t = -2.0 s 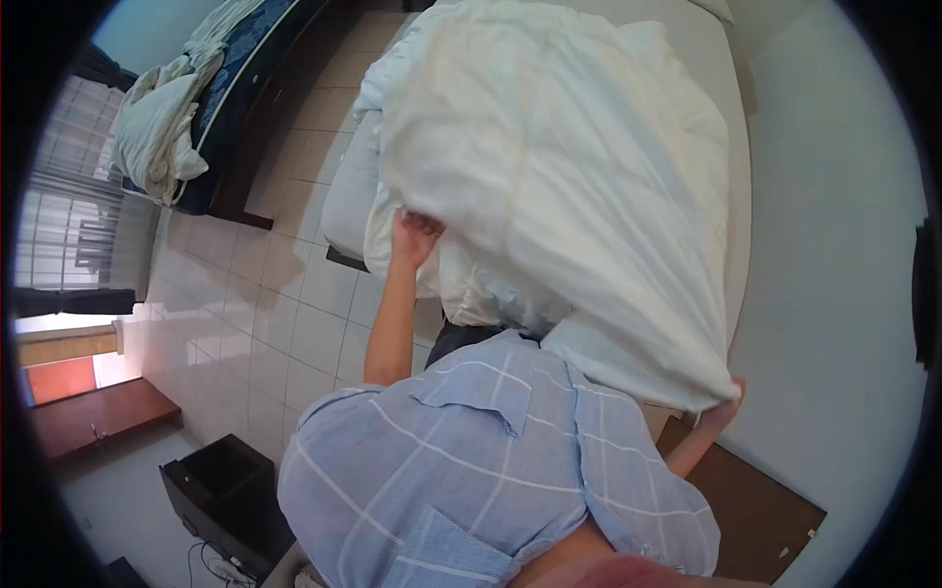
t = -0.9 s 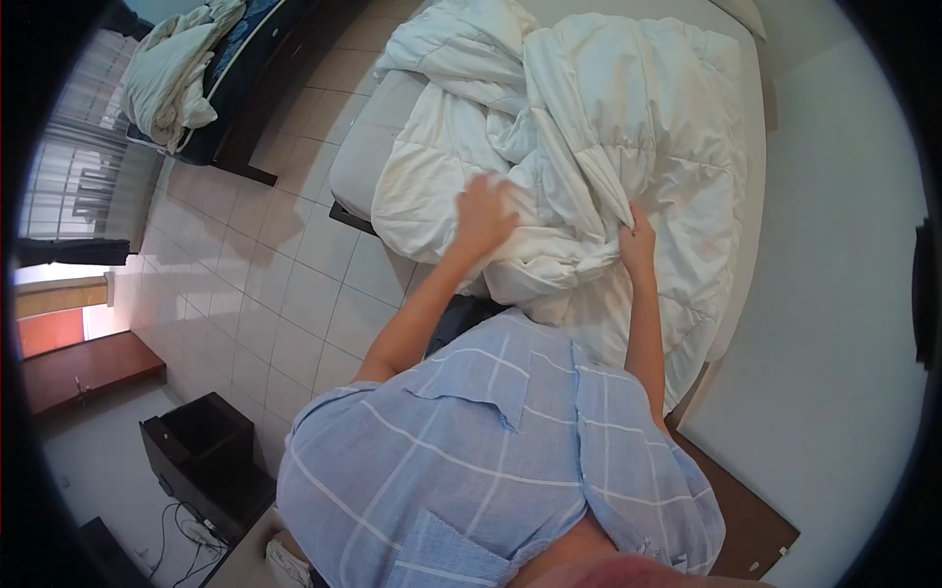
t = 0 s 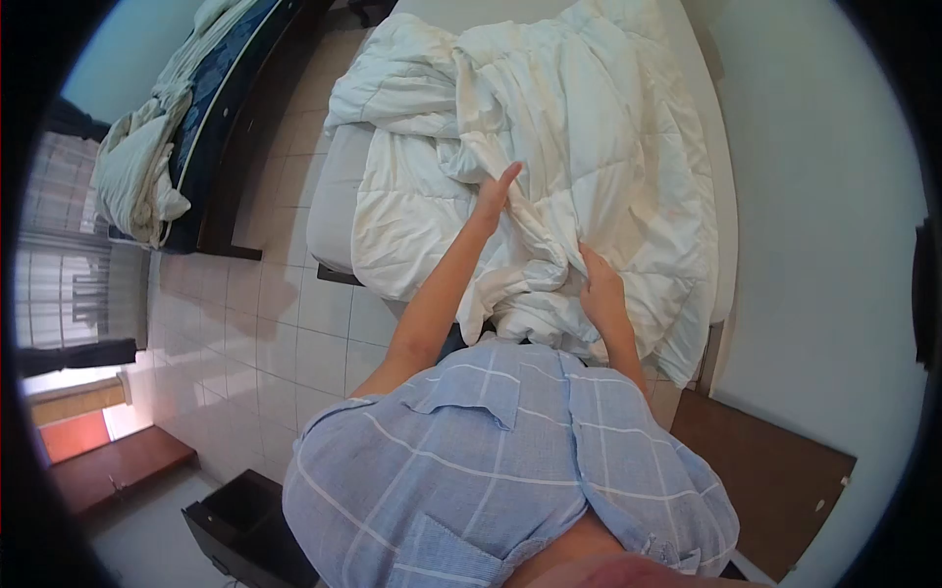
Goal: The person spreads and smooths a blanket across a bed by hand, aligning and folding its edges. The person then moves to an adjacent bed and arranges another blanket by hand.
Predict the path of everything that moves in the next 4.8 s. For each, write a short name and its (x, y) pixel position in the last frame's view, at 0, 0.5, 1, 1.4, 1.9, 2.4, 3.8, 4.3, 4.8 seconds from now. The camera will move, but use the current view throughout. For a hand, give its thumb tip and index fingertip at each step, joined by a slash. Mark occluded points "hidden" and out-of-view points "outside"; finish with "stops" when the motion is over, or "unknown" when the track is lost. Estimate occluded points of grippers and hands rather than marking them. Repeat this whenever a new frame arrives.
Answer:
white quilted duvet: (545, 176) (500, 188) (475, 218) (494, 197) (502, 151) (467, 152) (543, 141) (557, 136) (446, 124)
left hand: (517, 169)/(515, 164) (454, 297)/(459, 267) (398, 382)/(398, 360) (395, 213)/(385, 186) (474, 212)/(478, 199) (353, 277)/(351, 255) (383, 145)/(358, 134) (420, 168)/(414, 169) (232, 0)/outside
right hand: (594, 284)/(583, 246) (499, 321)/(511, 287) (433, 336)/(446, 293) (465, 318)/(460, 299) (482, 101)/(480, 62) (521, 55)/(526, 64) (668, 90)/(664, 74) (507, 288)/(520, 244) (417, 204)/(433, 169)

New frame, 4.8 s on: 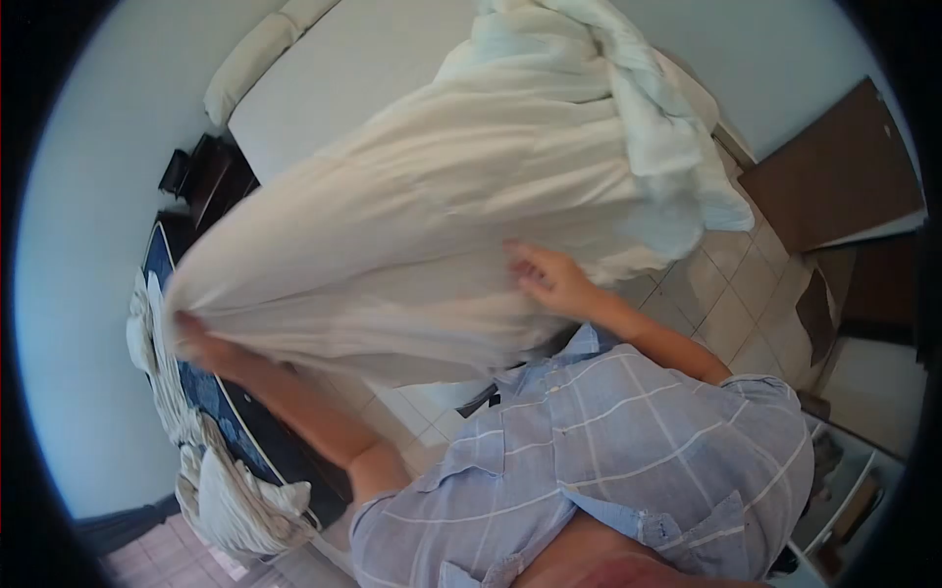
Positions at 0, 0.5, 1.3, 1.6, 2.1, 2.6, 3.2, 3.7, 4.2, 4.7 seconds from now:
white quilted duvet: (493, 206) (486, 201) (599, 97) (594, 116) (651, 99) (579, 121) (554, 110) (637, 96) (567, 104) (634, 25)
left hand: (182, 314)/(187, 296) (328, 216)/(301, 213) (353, 85)/(369, 72) (460, 182)/(464, 174) (510, 21)/outside (593, 163)/(588, 164) (688, 99)/(671, 64) (612, 180)/(605, 154) (612, 165)/(598, 156) (689, 90)/(667, 84)
right hand: (528, 281)/(510, 247) (578, 328)/(566, 312) (682, 191)/(691, 180) (690, 179)/(683, 183) (734, 148)/(735, 153) (688, 172)/(704, 139) (744, 50)/(735, 47) (718, 78)/(706, 80) (732, 97)/(723, 96) (753, 74)/(746, 69)

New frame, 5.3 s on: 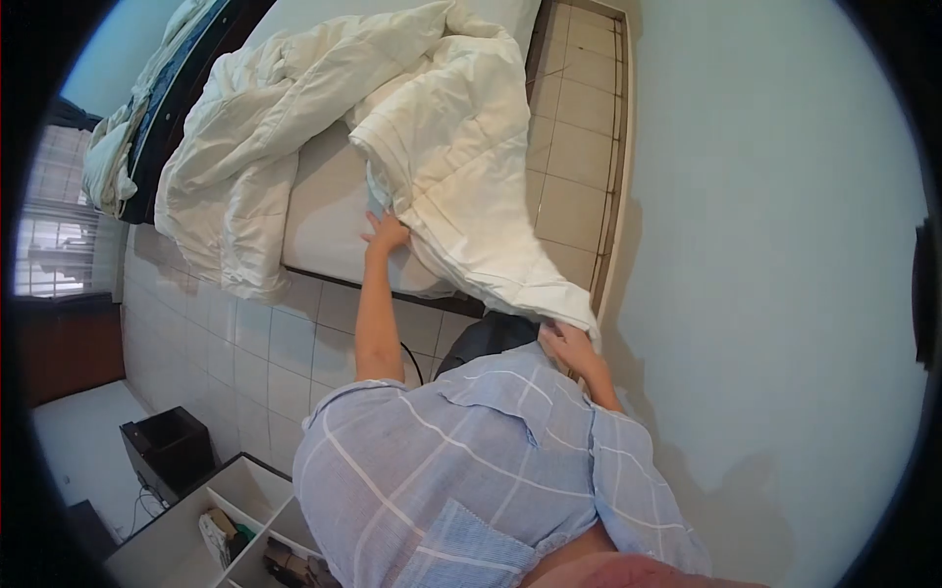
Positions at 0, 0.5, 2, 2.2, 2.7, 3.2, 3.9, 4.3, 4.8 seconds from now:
white quilted duvet: (375, 118) (365, 105) (332, 132) (329, 135) (357, 60) (357, 69) (349, 55) (347, 57) (361, 69)
left hand: (409, 225)/(397, 205) (435, 151)/(420, 142) (497, 131)/(476, 135) (496, 122)/(476, 127) (471, 14)/(464, 18) (442, 32)/(436, 42) (260, 114)/(264, 114) (274, 161)/(258, 171) (227, 14)/(216, 35)
right hand: (545, 333)/(548, 314) (599, 196)/(595, 181) (428, 51)/(394, 29) (412, 51)/(390, 46) outside (506, 18)/(475, 4) outside outside (502, 7)/(490, 8)

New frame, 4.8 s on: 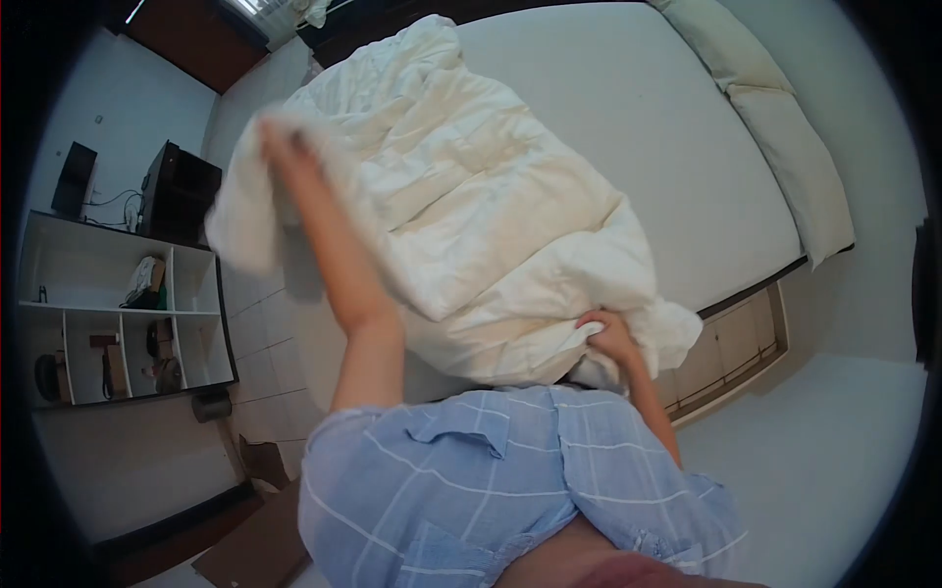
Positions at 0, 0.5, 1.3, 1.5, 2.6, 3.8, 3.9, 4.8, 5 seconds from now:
white quilted duvet: (456, 213) (566, 150) (543, 177) (527, 187) (522, 144) stops
left hand: (271, 122)/(272, 121) (776, 242)/(780, 231) (448, 152)/(428, 147) (380, 263)/(378, 265) (366, 454)/(369, 446) (253, 388)/(257, 385) (249, 376)/(253, 373) (265, 211)/(269, 210) (278, 205)/(281, 205)
right hand: (590, 341)/(580, 328) (604, 315)/(595, 297) (597, 339)/(588, 318) (581, 355)/(579, 339) (324, 386)/(316, 363) (303, 342)/(308, 318) (297, 328)/(306, 308) (295, 300)/(308, 287) (295, 270)/(308, 254)

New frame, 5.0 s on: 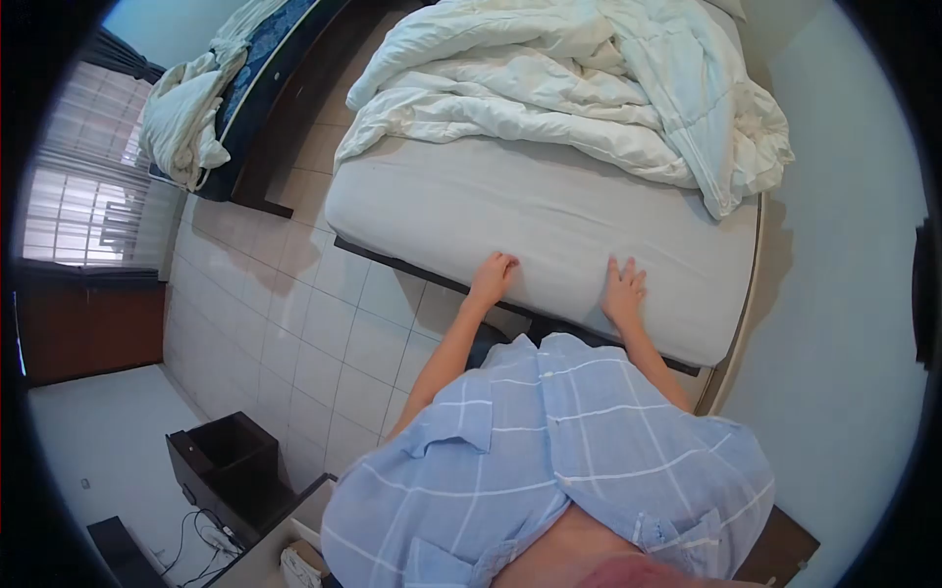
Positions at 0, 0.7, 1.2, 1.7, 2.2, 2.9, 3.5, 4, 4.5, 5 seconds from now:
white quilted duvet: (574, 81) (575, 84) (564, 105) (581, 104) (570, 83) (573, 90) (571, 77) (582, 64) (560, 72) (571, 111)
left hand: (509, 267)/(513, 263) (382, 126)/(379, 110) (530, 193)/(565, 176) (505, 145)/(498, 126) (503, 143)/(494, 126) (460, 107)/(507, 118) (419, 93)/(426, 99) (404, 40)/(415, 43) outside (495, 184)/(511, 186)
right hand: (612, 293)/(615, 259) (561, 131)/(559, 139) (780, 221)/(771, 207) (714, 178)/(739, 165) (679, 79)/(684, 79) (527, 173)/(537, 175) (646, 109)/(670, 94) (783, 136)/(779, 137) (627, 134)/(617, 96) (454, 147)/(444, 118)

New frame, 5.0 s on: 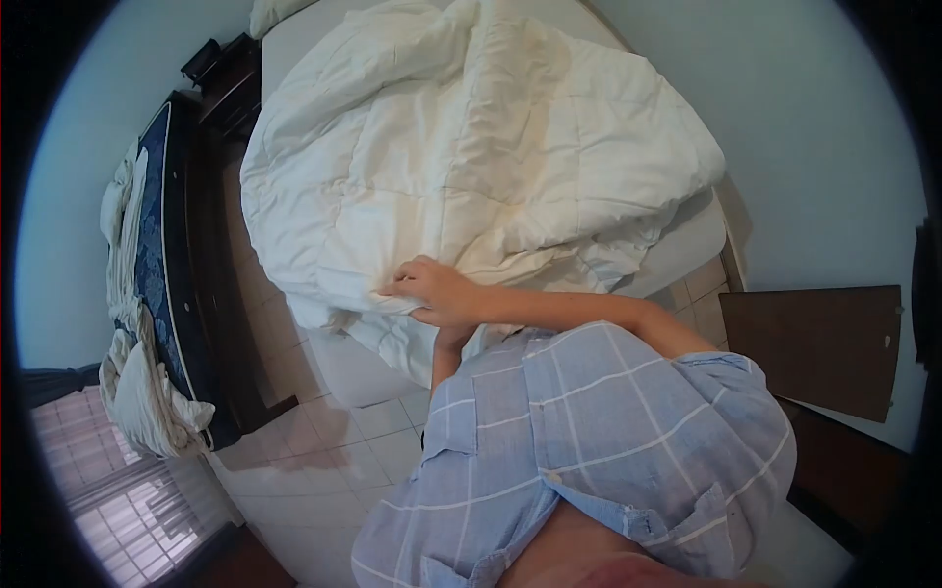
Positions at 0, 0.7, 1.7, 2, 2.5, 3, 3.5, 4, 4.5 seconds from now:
white quilted duvet: (464, 162) (452, 199) (422, 208) (423, 238) (476, 284) (442, 269) (418, 248) (431, 231) (444, 204)
left hand: (463, 286)/(475, 274) (320, 201)/(329, 191) (488, 258)/(501, 251) (417, 279)/(446, 268) (502, 324)/(532, 310) (460, 340)/(464, 324) (386, 369)/(393, 356) (437, 382)/(437, 376) (379, 405)/(370, 406)
right hand: (419, 307)/(387, 289) (579, 239)/(613, 210) (541, 319)/(534, 315) (540, 317)/(511, 300) (649, 337)/(615, 346) (553, 288)/(528, 299) (486, 270)/(474, 266) (576, 286)/(563, 296) (607, 175)/(603, 176)

